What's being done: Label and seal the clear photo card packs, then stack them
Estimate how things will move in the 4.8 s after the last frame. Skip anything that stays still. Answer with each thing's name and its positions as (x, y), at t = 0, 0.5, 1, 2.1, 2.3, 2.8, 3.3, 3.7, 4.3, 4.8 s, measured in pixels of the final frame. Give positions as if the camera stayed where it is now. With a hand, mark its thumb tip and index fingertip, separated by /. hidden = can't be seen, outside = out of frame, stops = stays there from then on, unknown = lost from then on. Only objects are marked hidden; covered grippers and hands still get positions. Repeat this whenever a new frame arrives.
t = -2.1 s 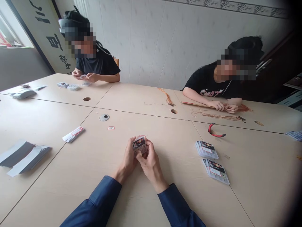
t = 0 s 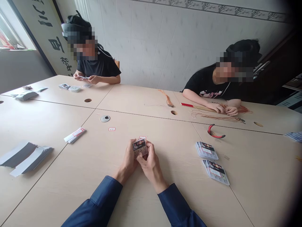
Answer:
left hand: (137, 139)/(143, 141) (137, 139)/(144, 140) (136, 139)/(144, 141) (134, 137)/(144, 139) (132, 137)/(143, 139) (130, 137)/(142, 139) (134, 137)/(145, 140) (120, 137)/(124, 134) (77, 135)/(75, 130) (78, 136)/(78, 134)
right hand: (140, 154)/(142, 144) (139, 154)/(143, 144) (139, 153)/(143, 144) (152, 146)/(148, 150) (156, 144)/(154, 154) (154, 142)/(152, 148) (147, 145)/(143, 147) (147, 146)/(143, 147) (147, 147)/(142, 150) (146, 147)/(143, 150)

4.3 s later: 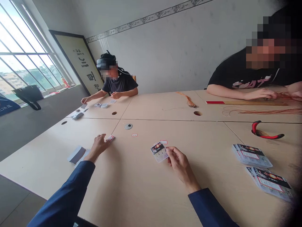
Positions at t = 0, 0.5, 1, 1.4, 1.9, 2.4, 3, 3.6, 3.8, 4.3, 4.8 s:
backing strip with red-bordered label: hidden hidden (108, 137) (108, 139) (113, 132) (145, 137) (147, 139) (108, 140) (105, 141) (121, 135) (160, 143)
white label backing strip: hidden hidden hidden hidden (113, 133) (144, 137) (142, 136) (109, 140) (106, 142) (108, 138) (108, 138)
left hand: (110, 140)/(108, 136) (110, 141)/(110, 140) (108, 139)/(108, 137) (109, 139)/(108, 138) (116, 135)/(114, 134) (144, 135)/(146, 135) (146, 137)/(145, 136) (109, 140)/(111, 139) (108, 139)/(109, 138) (122, 133)/(121, 135) (161, 142)/(158, 137)
right hand: (167, 148)/(164, 153) (167, 148)/(165, 153) (167, 148)/(164, 153) (166, 149)/(164, 153) (165, 150)/(164, 152) (170, 151)/(171, 153) (170, 153)/(172, 155) (172, 153)/(172, 156) (172, 153)/(172, 156) (172, 151)/(171, 151) (166, 151)/(162, 146)

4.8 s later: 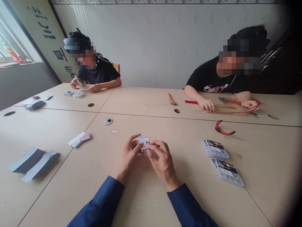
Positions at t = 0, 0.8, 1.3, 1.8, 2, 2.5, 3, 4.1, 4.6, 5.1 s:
backing strip with red-bordered label: (143, 142) (150, 144) (154, 143) (157, 143) (156, 144) (156, 143) (156, 144) (149, 145) (147, 143) (145, 144)
left hand: (143, 141)/(141, 136) (146, 145)/(145, 140) (143, 143)/(145, 143) (148, 144)/(148, 151) (148, 144)/(148, 152) (149, 146)/(149, 152) stops
right hand: (148, 150)/(144, 146) (157, 142)/(155, 143) (155, 144)/(152, 145) (152, 145)/(147, 143) (153, 145)/(147, 142) (153, 145)/(148, 143) (154, 144)/(148, 146) (152, 148)/(149, 148) stops

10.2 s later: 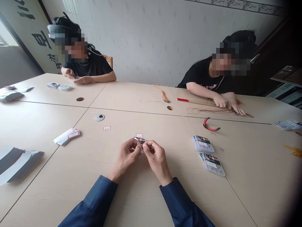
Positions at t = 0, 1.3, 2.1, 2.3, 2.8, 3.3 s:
left hand: (141, 145)/(140, 150) (141, 145)/(140, 150) (140, 146)/(139, 150) (140, 144)/(138, 150) (139, 142)/(137, 148) (143, 143)/(143, 142)

